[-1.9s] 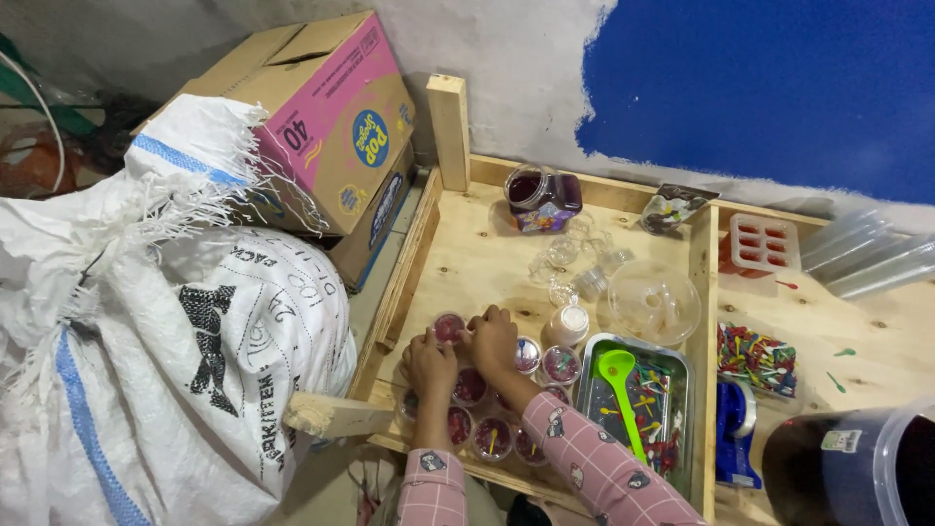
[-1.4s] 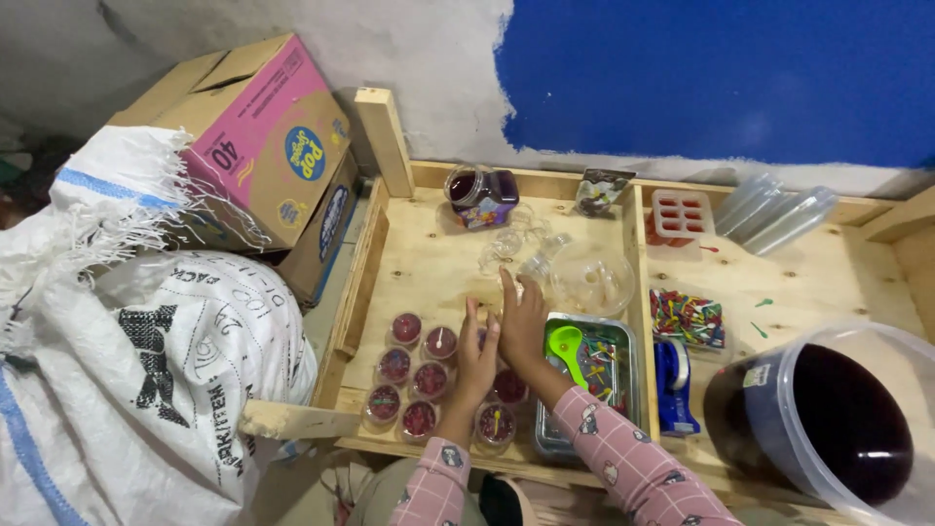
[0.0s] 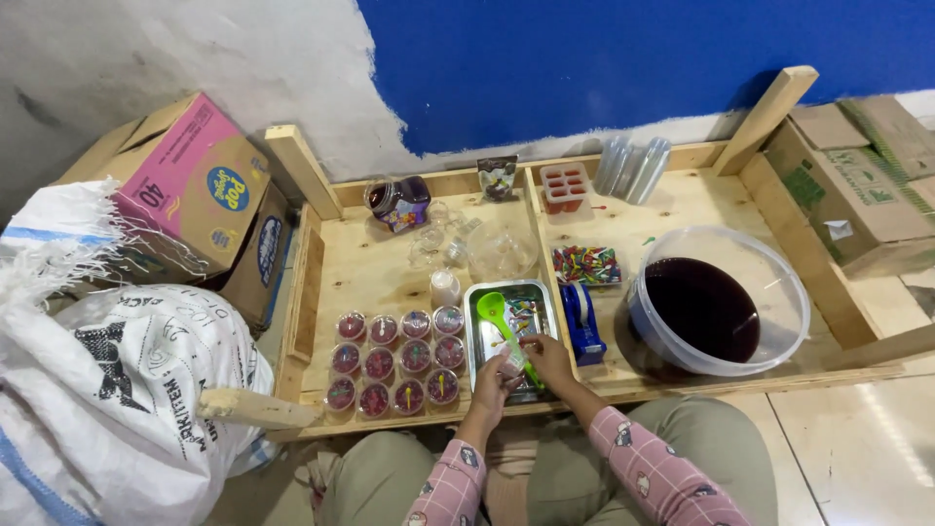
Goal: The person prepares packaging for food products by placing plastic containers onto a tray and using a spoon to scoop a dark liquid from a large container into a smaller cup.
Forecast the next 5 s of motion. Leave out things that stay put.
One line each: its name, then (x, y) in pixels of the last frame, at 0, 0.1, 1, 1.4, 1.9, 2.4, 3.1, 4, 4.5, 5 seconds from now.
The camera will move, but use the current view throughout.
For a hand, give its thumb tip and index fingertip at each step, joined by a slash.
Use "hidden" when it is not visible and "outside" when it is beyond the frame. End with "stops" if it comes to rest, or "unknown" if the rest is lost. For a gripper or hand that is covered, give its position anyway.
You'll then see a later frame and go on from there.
green plastic ladle: (503, 327) (503, 327) (521, 314) (586, 274) (689, 287) hidden hidden hidden (693, 319) (711, 312)
small clear plastic cup: (510, 361) (510, 362) (507, 365) (550, 346) (597, 337) (608, 340) (615, 337) (609, 339) stops
left hand: (504, 353)/(505, 351) (504, 352)/(506, 353) (508, 356)/(496, 345) (574, 347)/(543, 324) (630, 350)/(591, 320) (635, 357)/(599, 323) (644, 356)/(607, 322) (637, 359)/(600, 322) stops
right hand: (524, 350)/(521, 343) (520, 355)/(522, 349) (538, 346)/(547, 345) (623, 329)/(627, 315) (708, 316)/(713, 305) (708, 313)/(710, 316) (699, 328)/(698, 335) (703, 313)/(702, 317) (700, 291)/(711, 318) (756, 283)/(746, 304)

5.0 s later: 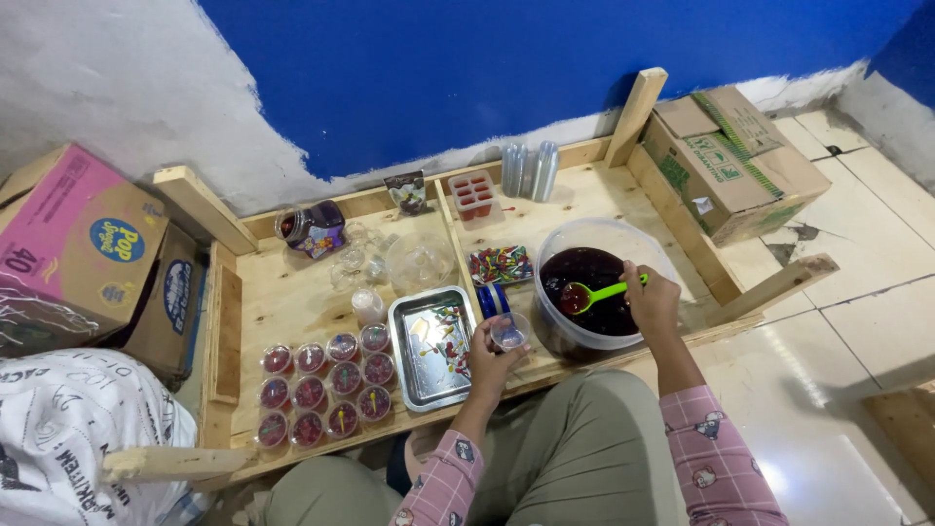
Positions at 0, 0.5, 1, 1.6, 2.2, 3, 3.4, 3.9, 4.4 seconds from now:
green plastic ladle: (599, 294) (625, 283) (590, 278) (483, 312) (456, 321) (599, 269) (596, 304) (628, 294) (559, 304)
small clear plastic cup: (507, 333) (505, 332) (484, 327) (436, 337) (429, 335) (481, 326) (498, 329) (496, 325) (472, 329)
left hand: (534, 347)/(499, 319) (531, 347)/(497, 318) (506, 345)/(473, 313) (460, 348)/(427, 319) (454, 344)/(420, 318) (504, 340)/(471, 309) (522, 341)/(492, 308) (522, 341)/(492, 307) (498, 345)/(464, 312)
right hand: (626, 264)/(623, 284) (681, 265)/(664, 279) (655, 257)/(638, 271) (525, 289)/(518, 304) (480, 342)/(480, 335) (627, 283)/(626, 280) (618, 301)/(622, 306) (691, 289)/(675, 297) (625, 293)/(608, 302)

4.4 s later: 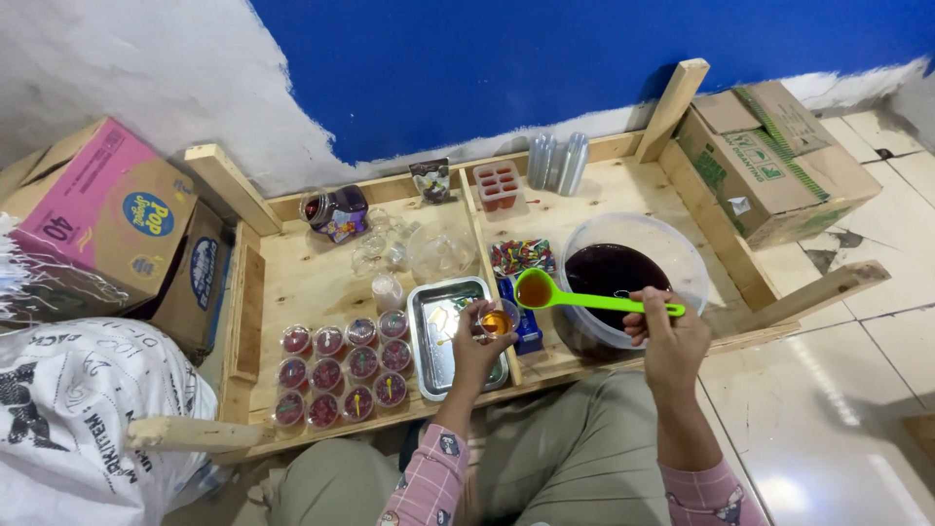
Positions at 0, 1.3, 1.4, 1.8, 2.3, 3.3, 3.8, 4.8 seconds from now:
green plastic ladle: (584, 300) (534, 296) (571, 280) (640, 281) (641, 306) (516, 310) (485, 311) (456, 318)
small clear plastic cup: (494, 321) (464, 318) (470, 316) (513, 318) (529, 321) (474, 319) (461, 320) (446, 322)
left hand: (519, 339)/(486, 304) (492, 333)/(455, 301) (495, 332)/(458, 300) (537, 332)/(505, 298) (551, 337)/(522, 302) (500, 335)/(465, 302) (488, 335)/(449, 303) (472, 337)/(434, 307)
right hand: (654, 290)/(636, 300) (607, 309)/(597, 307) (644, 298)/(632, 298) (660, 289)/(670, 289) (698, 297)/(684, 308) (582, 305)/(573, 311) (547, 320)/(539, 318) (512, 343)/(508, 334)

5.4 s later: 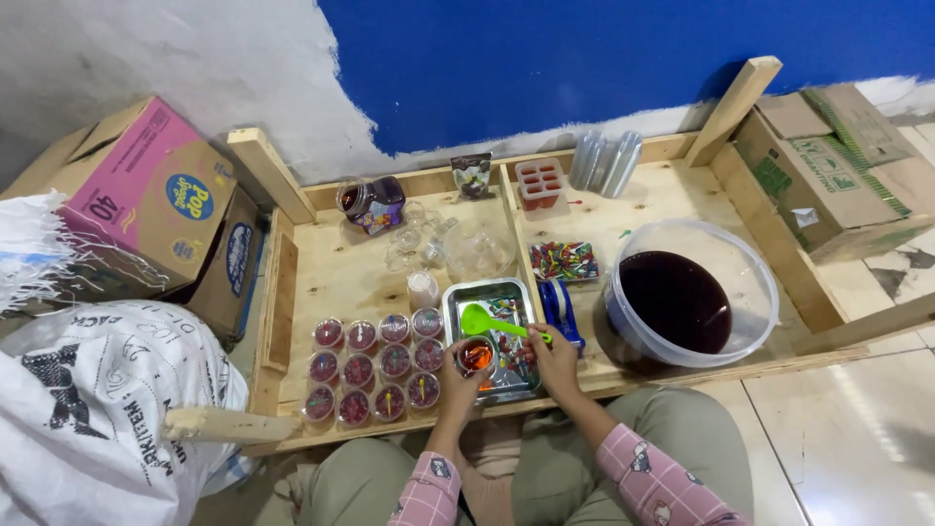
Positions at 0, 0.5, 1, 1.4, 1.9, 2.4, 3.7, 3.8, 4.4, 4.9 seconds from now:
green plastic ladle: (498, 326) (474, 314) stops
left hand: (491, 367)/(461, 340) (489, 376)/(470, 345) (485, 376)/(470, 348) (494, 374)/(464, 340) (489, 331)/(459, 297) (471, 242)/(459, 249) (471, 346)/(468, 339) (467, 352)/(455, 337) (469, 362)/(456, 344) (471, 367)/(461, 353)
right hand: (530, 332)/(526, 328) (514, 354)/(512, 339) (499, 356)/(497, 346) (495, 359)/(493, 348) (495, 316)/(491, 311) (488, 289)/(479, 267) (491, 351)/(484, 347) (490, 356)/(482, 353) (486, 357)/(480, 349) (492, 359)/(489, 345)

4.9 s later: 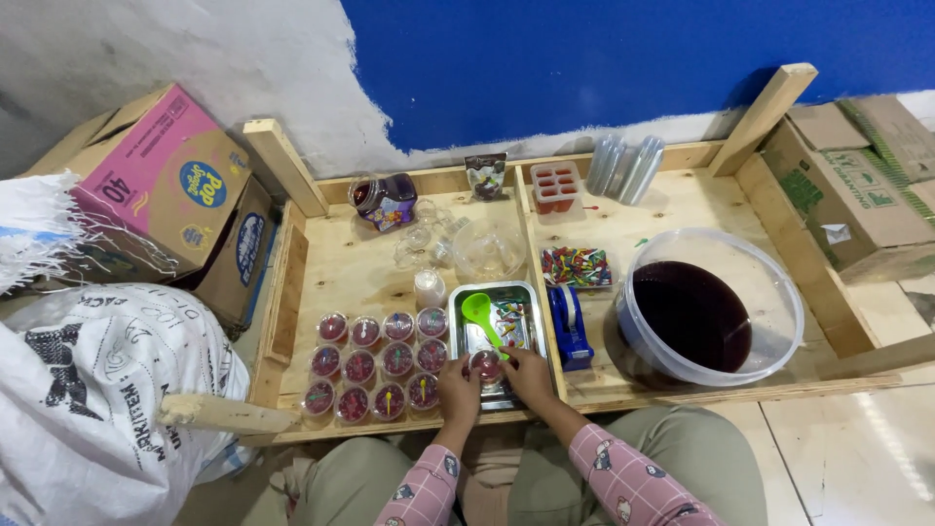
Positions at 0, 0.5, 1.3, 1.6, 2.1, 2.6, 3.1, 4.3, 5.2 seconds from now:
right hand: (501, 364)/(499, 349) (501, 366)/(498, 353) (499, 364)/(501, 372) (502, 367)/(499, 373) (496, 367)/(503, 374) (500, 361)/(492, 345) (503, 360)/(503, 358) (501, 365)/(493, 339) (507, 361)/(507, 341)

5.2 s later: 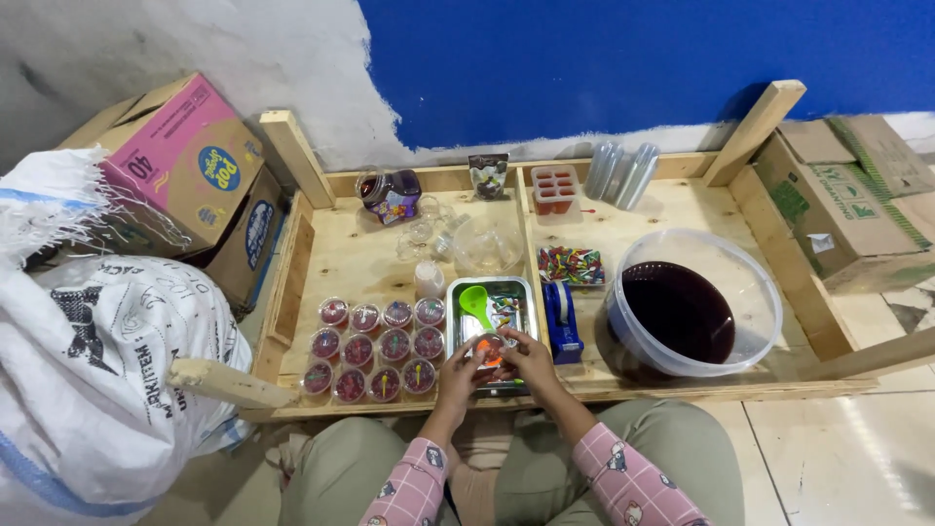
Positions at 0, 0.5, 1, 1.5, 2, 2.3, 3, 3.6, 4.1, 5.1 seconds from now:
small clear plastic cup: (488, 354) (493, 358) (495, 361) (490, 361) (487, 363) (489, 368) (496, 373) stops
clear plastic cup lid: (488, 349) (493, 354) (495, 357) (490, 357) (487, 360) (489, 365) (496, 370) stops
left hand: (481, 349)/(474, 336) (483, 351)/(478, 340) (483, 353)/(481, 342) (477, 347)/(481, 343) (468, 339)/(480, 358) (477, 345)/(481, 356) (486, 350)/(488, 364) (485, 347)/(487, 355) (490, 351)/(487, 377) (491, 347)/(493, 375)
right hand: (500, 350)/(500, 331) (508, 336)/(502, 347) (506, 338)/(500, 350) (503, 343)/(499, 352) (500, 345)/(494, 359) (503, 340)/(489, 360) (500, 343)/(499, 354) stops

